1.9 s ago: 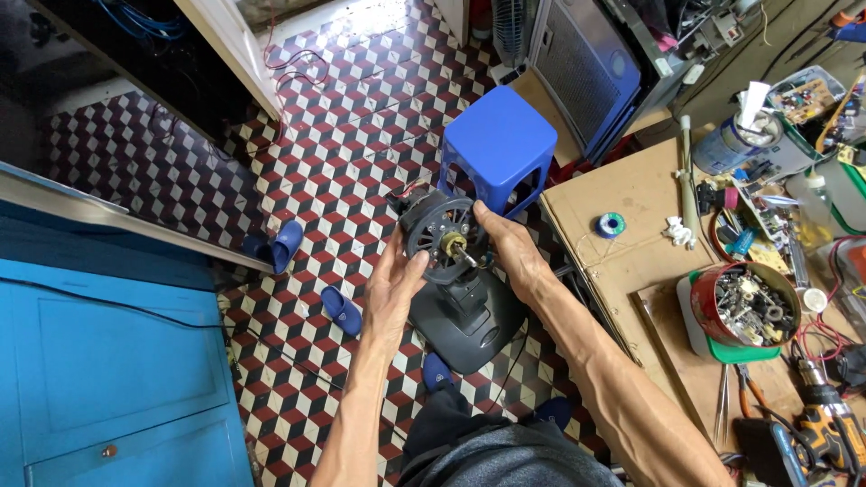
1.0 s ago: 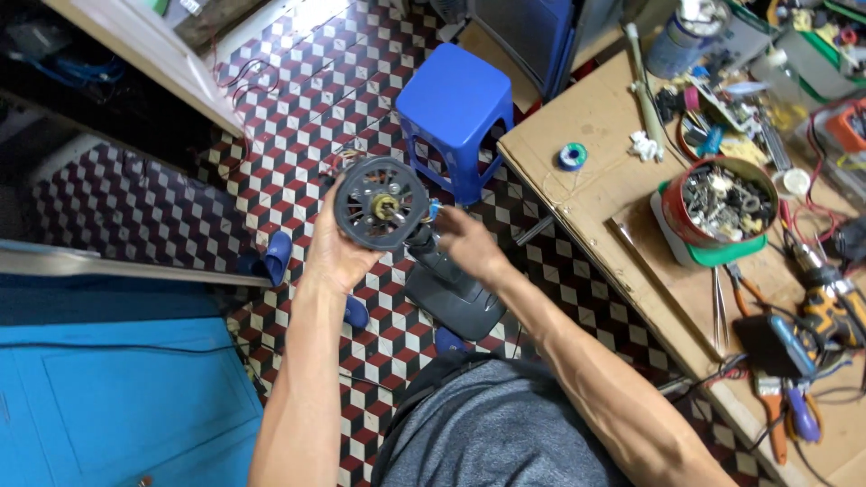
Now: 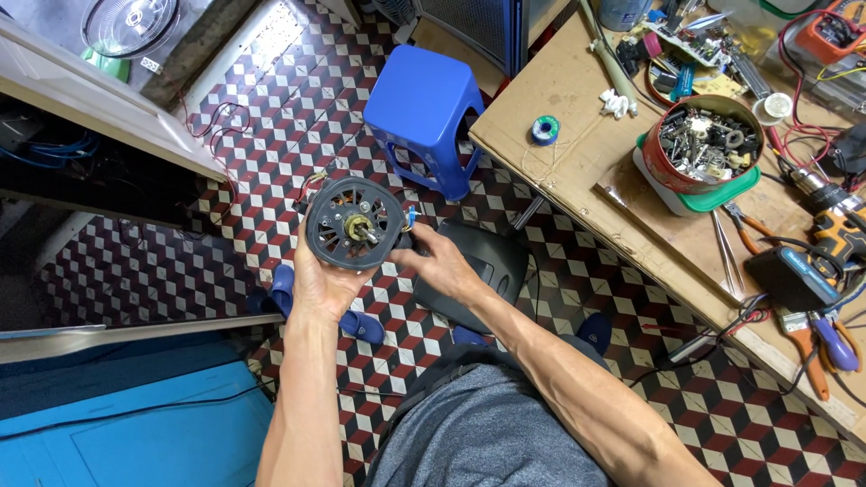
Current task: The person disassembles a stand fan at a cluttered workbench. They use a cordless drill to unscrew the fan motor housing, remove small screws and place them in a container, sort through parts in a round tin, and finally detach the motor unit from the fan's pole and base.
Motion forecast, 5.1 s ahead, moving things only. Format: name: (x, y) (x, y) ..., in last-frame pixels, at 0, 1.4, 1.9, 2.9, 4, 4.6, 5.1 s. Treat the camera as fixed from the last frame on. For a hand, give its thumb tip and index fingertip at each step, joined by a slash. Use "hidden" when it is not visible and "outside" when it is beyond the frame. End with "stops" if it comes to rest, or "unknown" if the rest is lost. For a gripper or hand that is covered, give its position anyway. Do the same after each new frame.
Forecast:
dark grey stand fan: (390, 241) (427, 255) (428, 250) (513, 297) (541, 278) (556, 294) (550, 310)
left hand: (308, 216)/(348, 210) (372, 216)/(398, 216) (412, 267)/(443, 244) (484, 317)/(518, 299) (511, 286)/(545, 274) (482, 230)/(506, 249) (472, 246)/(477, 265)
right hand: (393, 254)/(396, 230) (456, 271)/(464, 246) (443, 298)/(457, 201) (638, 372)/(640, 257) (842, 284)/(823, 279) unknown

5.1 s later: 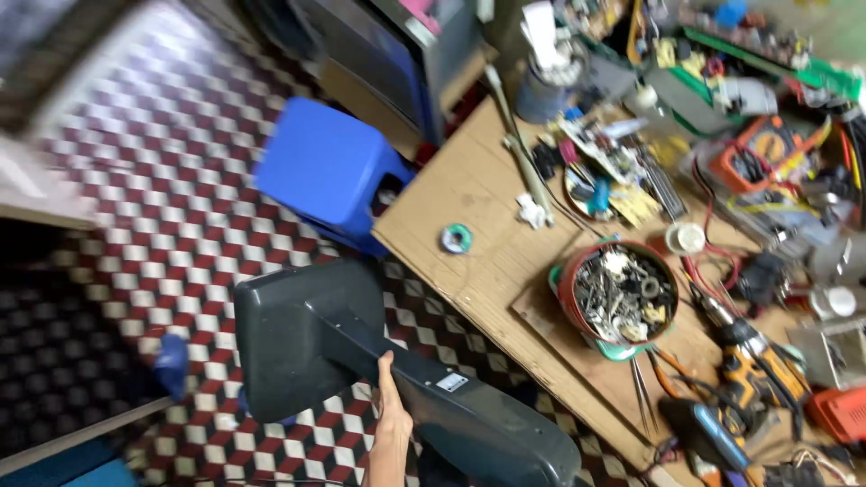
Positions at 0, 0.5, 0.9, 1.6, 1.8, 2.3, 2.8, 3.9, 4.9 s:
dark grey stand fan: (474, 423) (455, 378) (492, 303) (533, 292) (528, 287) (566, 292) (557, 291) (564, 292) (563, 295)
left hand: (387, 353)/(397, 361) (353, 285)/(337, 308) (430, 211)/(404, 236) (452, 216)/(410, 235) (487, 263)/(451, 268) (750, 387)/(736, 387) (743, 390)/(718, 389) (776, 424)/(744, 414) (770, 422)/(737, 411)

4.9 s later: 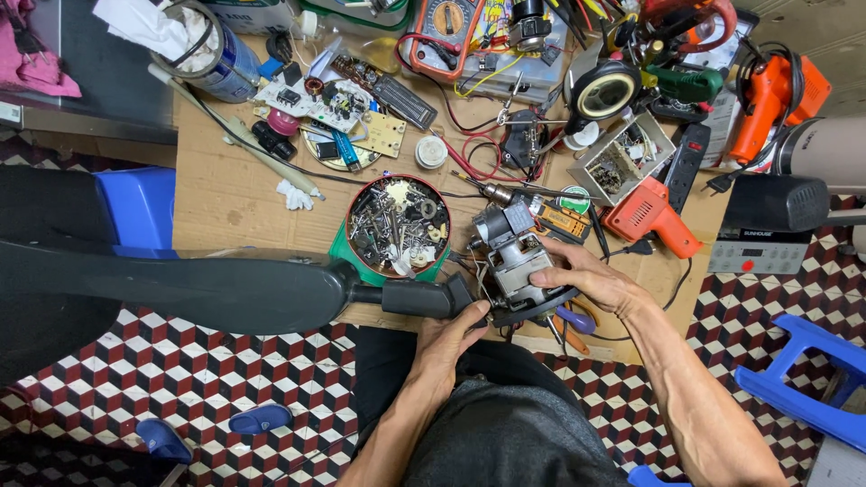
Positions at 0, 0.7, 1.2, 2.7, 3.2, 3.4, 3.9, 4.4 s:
dark grey stand fan: (257, 295) (257, 296) (258, 282) (238, 270) (238, 278) (237, 281) stops
round red tin of screws and parts: (399, 226) (399, 226) (399, 226) (399, 226) (399, 226) (399, 226) (399, 226) (420, 168)
left hand: (482, 309)/(474, 302) (482, 307)/(473, 298) (451, 289)/(471, 294) (431, 275)/(453, 302) (196, 278)/(157, 297) (191, 282)/(225, 287) (278, 277)/(303, 304) (377, 182)/(359, 158)
right hand: (534, 281)/(520, 241) (528, 279)/(514, 240) (535, 271)/(520, 235) (526, 244)/(514, 211) (522, 252)/(510, 220) (521, 250)/(512, 217) (524, 246)/(514, 213) (527, 254)/(518, 220)

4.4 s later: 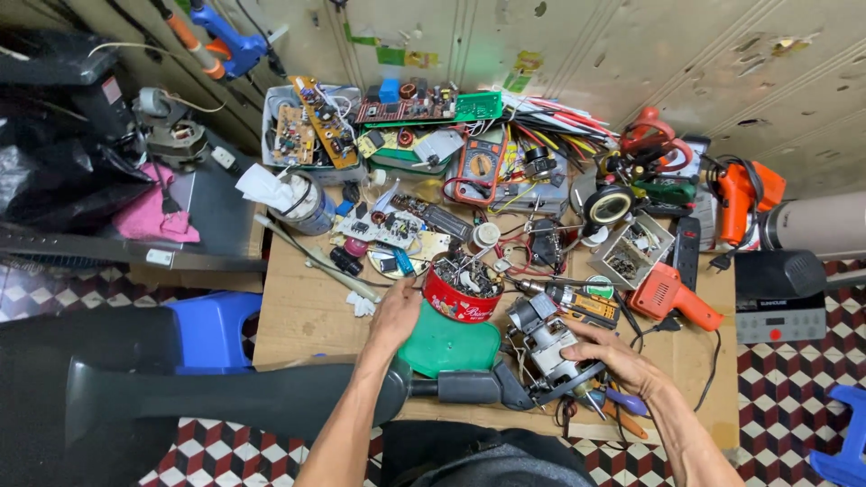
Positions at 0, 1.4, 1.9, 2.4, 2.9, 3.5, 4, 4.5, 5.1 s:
dark grey stand fan: (309, 398) (324, 393) (331, 392) (321, 401) (302, 381) (311, 371) (321, 374) stops
round red tin of screws and parts: (463, 285) (332, 296) (303, 301) (297, 306) stops
left hand: (430, 299)/(413, 281) (306, 323)/(304, 300) (281, 323)/(267, 317) (279, 415)/(292, 416) (280, 392)/(310, 373) (405, 390)/(418, 396) (498, 365)/(494, 355) (498, 367)/(494, 357) (498, 368)/(497, 364)
right hand: (569, 353)/(555, 324) (570, 354)/(558, 331) (572, 357)/(561, 334) (568, 362)/(557, 338) (556, 317)/(544, 289) (550, 312)/(532, 291) (558, 338)/(538, 309) stops

